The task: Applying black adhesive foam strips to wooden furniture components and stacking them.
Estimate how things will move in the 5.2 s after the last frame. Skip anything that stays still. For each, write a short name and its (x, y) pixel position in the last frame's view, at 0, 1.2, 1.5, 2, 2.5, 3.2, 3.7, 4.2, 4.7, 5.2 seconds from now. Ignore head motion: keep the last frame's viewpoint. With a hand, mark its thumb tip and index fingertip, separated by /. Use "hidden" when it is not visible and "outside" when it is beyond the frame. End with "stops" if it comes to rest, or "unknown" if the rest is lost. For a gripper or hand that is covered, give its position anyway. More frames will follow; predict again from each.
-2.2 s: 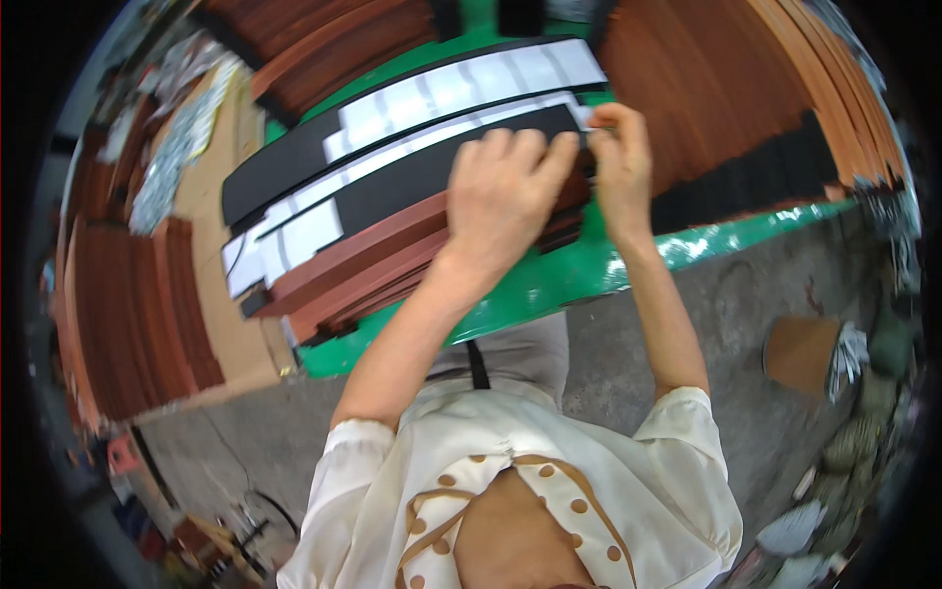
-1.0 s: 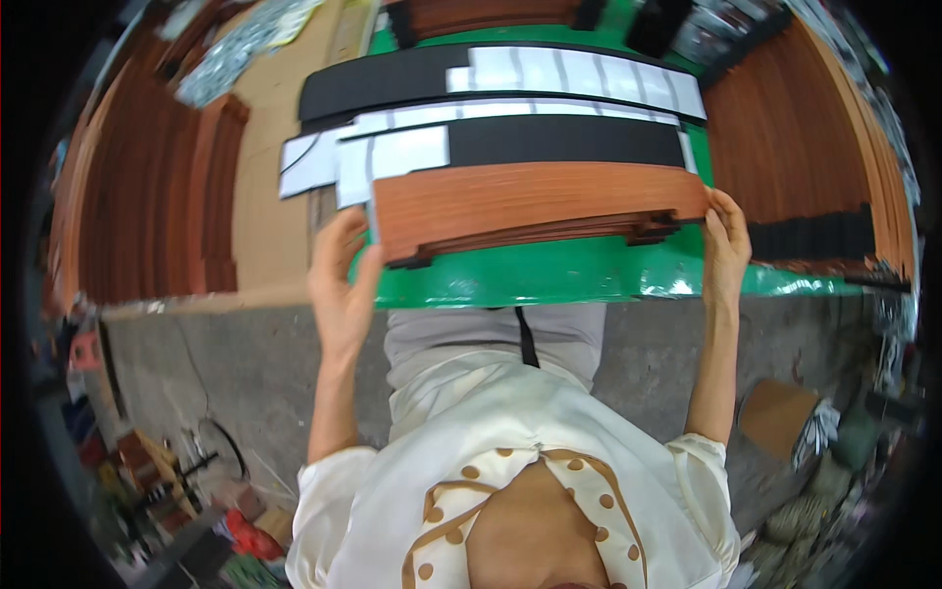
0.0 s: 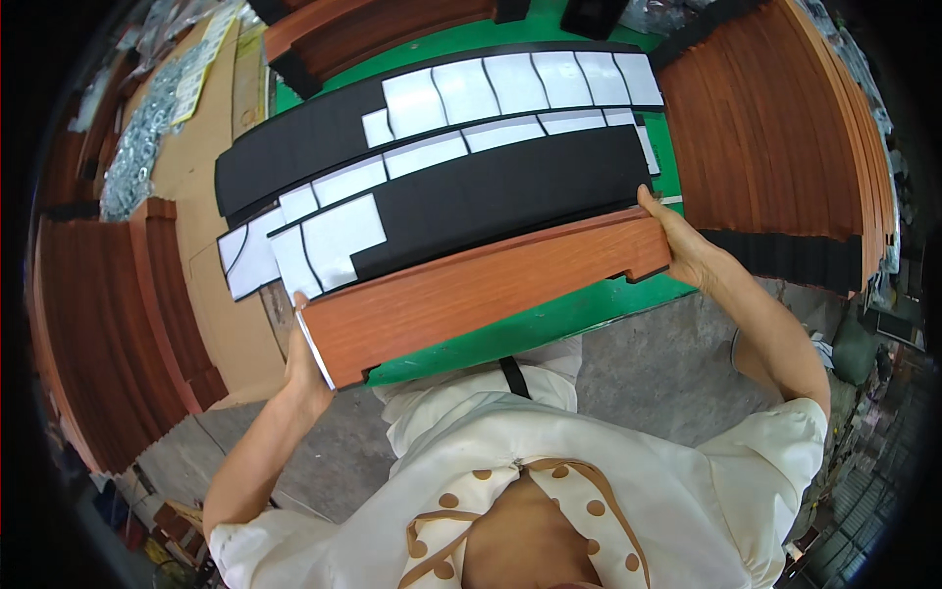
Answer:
stack of notched wooden panels: (483, 286) (489, 310) (496, 317) (477, 323) (483, 315) (495, 316) (494, 315) (492, 385) (470, 360) (303, 19)
notched wooden panel with black pads: (483, 290) (500, 362) (512, 372) (484, 376) (489, 368) (505, 375) (502, 372) (497, 407) (467, 374) outside
left hand: (295, 289)/(344, 292) (329, 342)/(331, 296) (306, 371)/(306, 298) (312, 357)/(324, 293) (320, 343)/(324, 288) (309, 346)/(324, 288) (317, 333)/(335, 293) (341, 389)/(369, 377) (290, 383)/(322, 370) (170, 121)/(205, 120)
right hand: (640, 181)/(609, 215) (648, 238)/(629, 205) (669, 257)/(638, 199) (658, 244)/(627, 203) (672, 237)/(643, 204) (662, 246)/(638, 216) (669, 233)/(636, 216) (641, 292)/(610, 300) (680, 244)/(618, 248) outside

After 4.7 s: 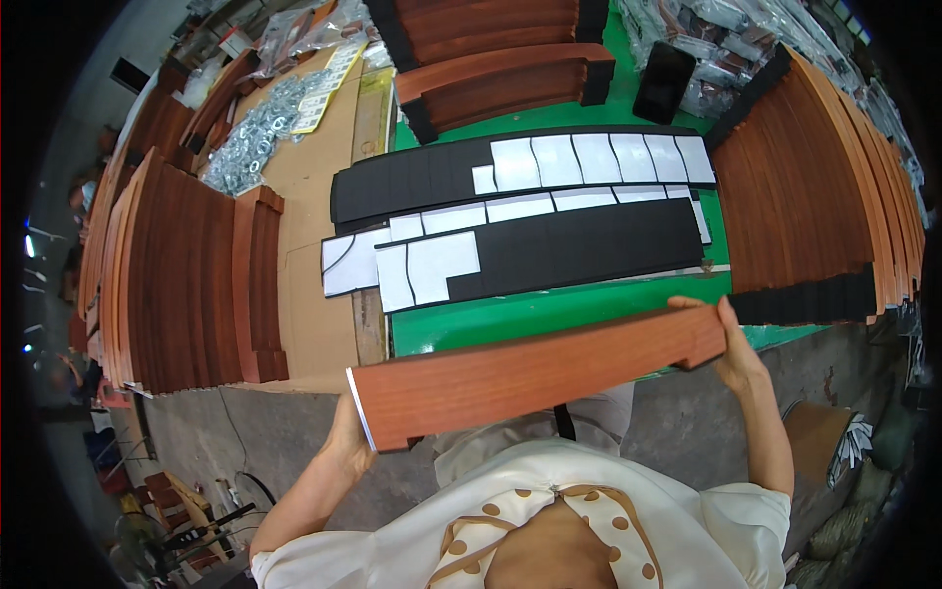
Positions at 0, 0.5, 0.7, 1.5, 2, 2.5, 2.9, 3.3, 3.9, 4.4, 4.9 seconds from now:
stack of notched wooden panels: (542, 370) (471, 77) (465, 30) (489, 27) (476, 29) stops
notched wooden panel with black pads: (542, 371) (472, 49) (466, 5) (487, 4) outside outside outside hidden hidden hidden hidden
notched reddish wooden panel: hidden hidden hidden hidden hidden (241, 283) (245, 287) (233, 275) (250, 258) (500, 346) (534, 322)
left hand: (368, 370)/(398, 370) (322, 121)/(347, 133) (343, 65)/(360, 81) (369, 58)/(380, 69) (382, 84)/(395, 89) (340, 353)/(331, 335) (267, 308)/(251, 297) (235, 295)/(241, 276) (245, 259)/(253, 247) (543, 347)/(543, 340) (584, 319)/(582, 291)
right hand: (721, 294)/(673, 303) (666, 25)/(632, 57) outside/(611, 21) outside/(600, 20) (669, 29)/(661, 36) (572, 288)/(563, 286) (551, 339)/(541, 335) (554, 365)/(541, 359) (555, 369)/(540, 363) (685, 295)/(678, 283) (587, 238)/(572, 228)

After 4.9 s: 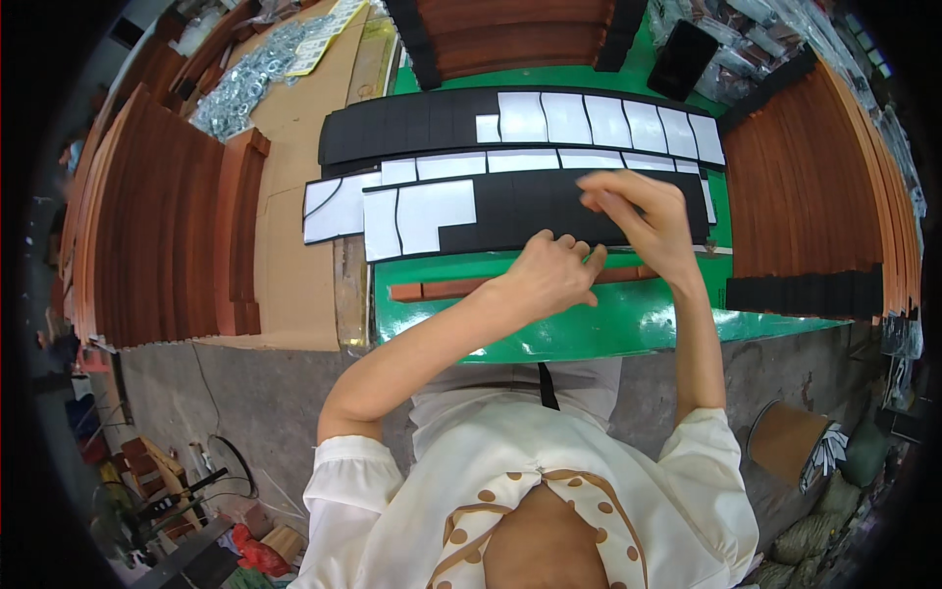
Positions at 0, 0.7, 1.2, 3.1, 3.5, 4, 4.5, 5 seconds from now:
short black foam pad: (487, 107) (490, 110) (476, 127) (405, 298) stops
long black foam strip: hidden hidden hidden (462, 230) (462, 230) (462, 230) (460, 224) (503, 188)
left hand: (583, 286)/(584, 255) (486, 180)/(484, 150) (465, 123)/(459, 131) (414, 307)/(405, 287) (414, 308)/(405, 287) (410, 304)/(407, 291) (398, 252)/(409, 239) (390, 240)/(396, 226)
right hand: (600, 195)/(586, 182) (506, 121)/(501, 118) (495, 128)/(493, 124) (432, 304)/(422, 287) (432, 302)/(422, 288) (440, 314)/(419, 289) (472, 230)/(443, 228) (522, 194)/(525, 187)

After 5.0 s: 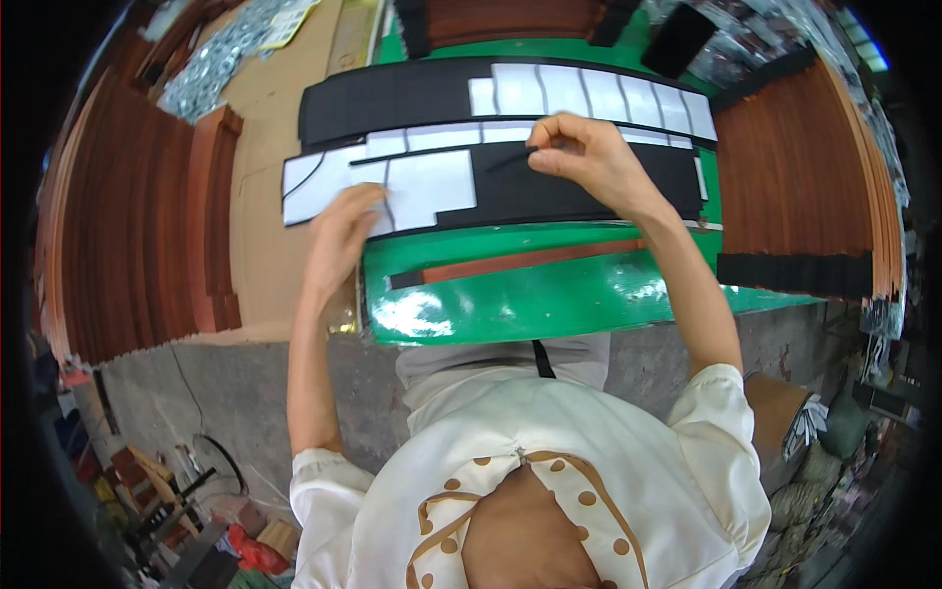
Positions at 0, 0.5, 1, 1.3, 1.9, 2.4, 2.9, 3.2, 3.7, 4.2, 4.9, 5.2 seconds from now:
short black foam pad: (406, 278) (406, 278) (406, 278) (406, 278) (389, 280) (389, 280) (392, 280) (398, 279) (397, 273) (393, 252) (392, 267) (395, 277)
long black foam strip: (509, 159) (611, 263) (646, 290) (659, 275) (646, 244) (644, 243) (649, 242) (645, 242) (650, 242) (649, 232) (644, 244) (651, 266)
left hand: (381, 216)/(388, 200) (580, 273)/(601, 256) (620, 297)/(641, 284) (638, 303)/(647, 255) (628, 254)/(628, 238) (628, 254)/(628, 237) (633, 252)/(633, 238) (633, 251)/(637, 238) (633, 250)/(644, 235) (635, 241)/(641, 227) (631, 253)/(655, 242) (492, 282)/(492, 252)
right hand: (531, 165)/(533, 158) (632, 257)/(617, 267) (661, 294)/(665, 264) (662, 287)/(671, 267) (655, 251)/(656, 237) (653, 250)/(653, 236) (660, 246)/(659, 228) (656, 241)/(654, 227) (659, 244)/(652, 229) (656, 241)/(651, 224) (662, 233)/(657, 224) (671, 252)/(664, 240)

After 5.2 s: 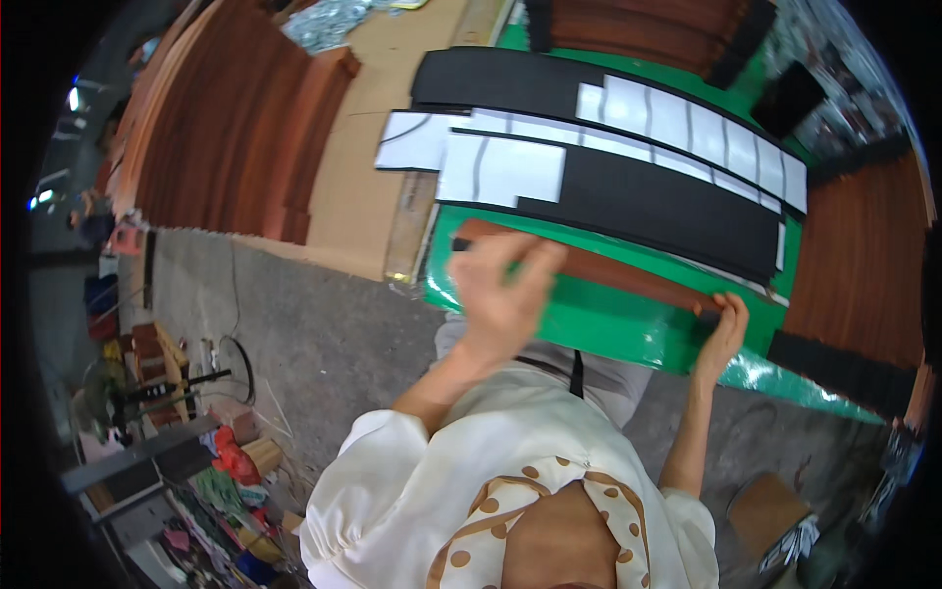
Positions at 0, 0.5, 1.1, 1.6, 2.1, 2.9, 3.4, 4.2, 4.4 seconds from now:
notched reddish wooden panel: (305, 144) (305, 144) (298, 142) (294, 128) (564, 256) (608, 254) (585, 244) stops
short black foam pad: hidden hidden hidden hidden hidden (605, 76) (596, 83) (569, 100) (545, 143)
left hand: (548, 274)/(555, 244) (428, 244)/(427, 221) (302, 158)/(309, 131) (290, 137)/(291, 136) (533, 249)/(551, 232) (628, 268)/(649, 223) (552, 140)/(563, 114) (565, 84)/(563, 100) (551, 132)/(545, 136)
right hand: (730, 309)/(728, 296) (737, 330)/(745, 315) (714, 315)/(711, 307) (681, 323)/(676, 319) (725, 331)/(723, 330) (704, 194)/(691, 180) (601, 95)/(602, 89) (590, 110)/(586, 101) (569, 156)/(566, 140)

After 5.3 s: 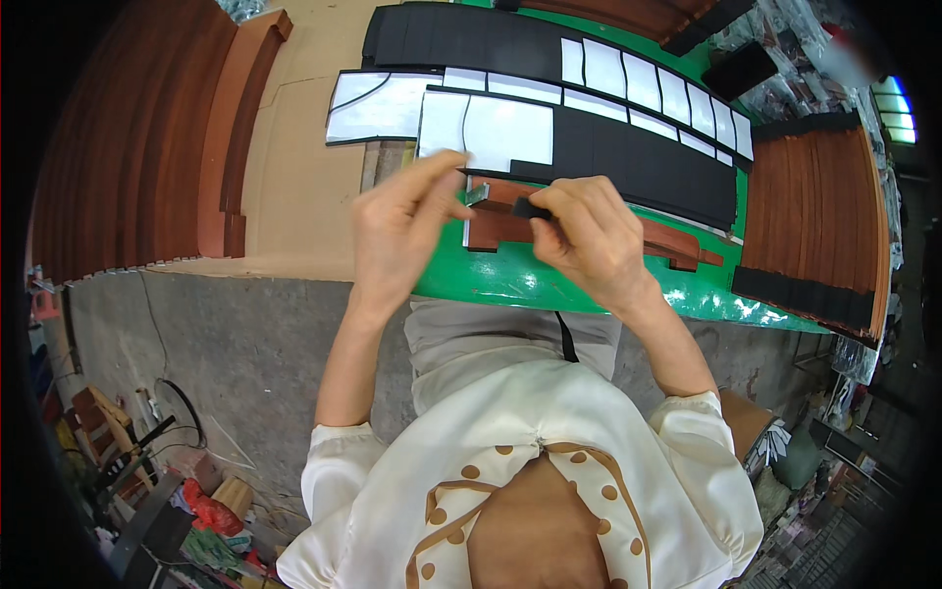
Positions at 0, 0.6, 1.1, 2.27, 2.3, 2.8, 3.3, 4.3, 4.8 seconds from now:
notched reddish wooden panel: (603, 221) (606, 222) (607, 222) (597, 223) (595, 222) (575, 226) stops
short black foam pad: (530, 209) (501, 198) (497, 197) (503, 190) (502, 189) (503, 196) stops
long black foam strip: (531, 168) (531, 168) (531, 168) (531, 168) (531, 168) (531, 168) (520, 169) (720, 260) (715, 299)
left hand: (463, 186)/(466, 170) (487, 209)/(483, 182) (489, 210)/(484, 184) (468, 209)/(487, 190) (468, 210)/(486, 191) (481, 115)/(488, 94) (465, 174)/(490, 145) (680, 259)/(705, 254) (682, 294)/(703, 291)
right hand: (545, 217)/(542, 196) (523, 213)/(517, 191) (520, 210)/(514, 189) (524, 223)/(516, 201) (524, 223)/(516, 201) (641, 155)/(634, 142) (522, 171)/(501, 163) (719, 263)/(706, 257) (704, 311)/(721, 287)

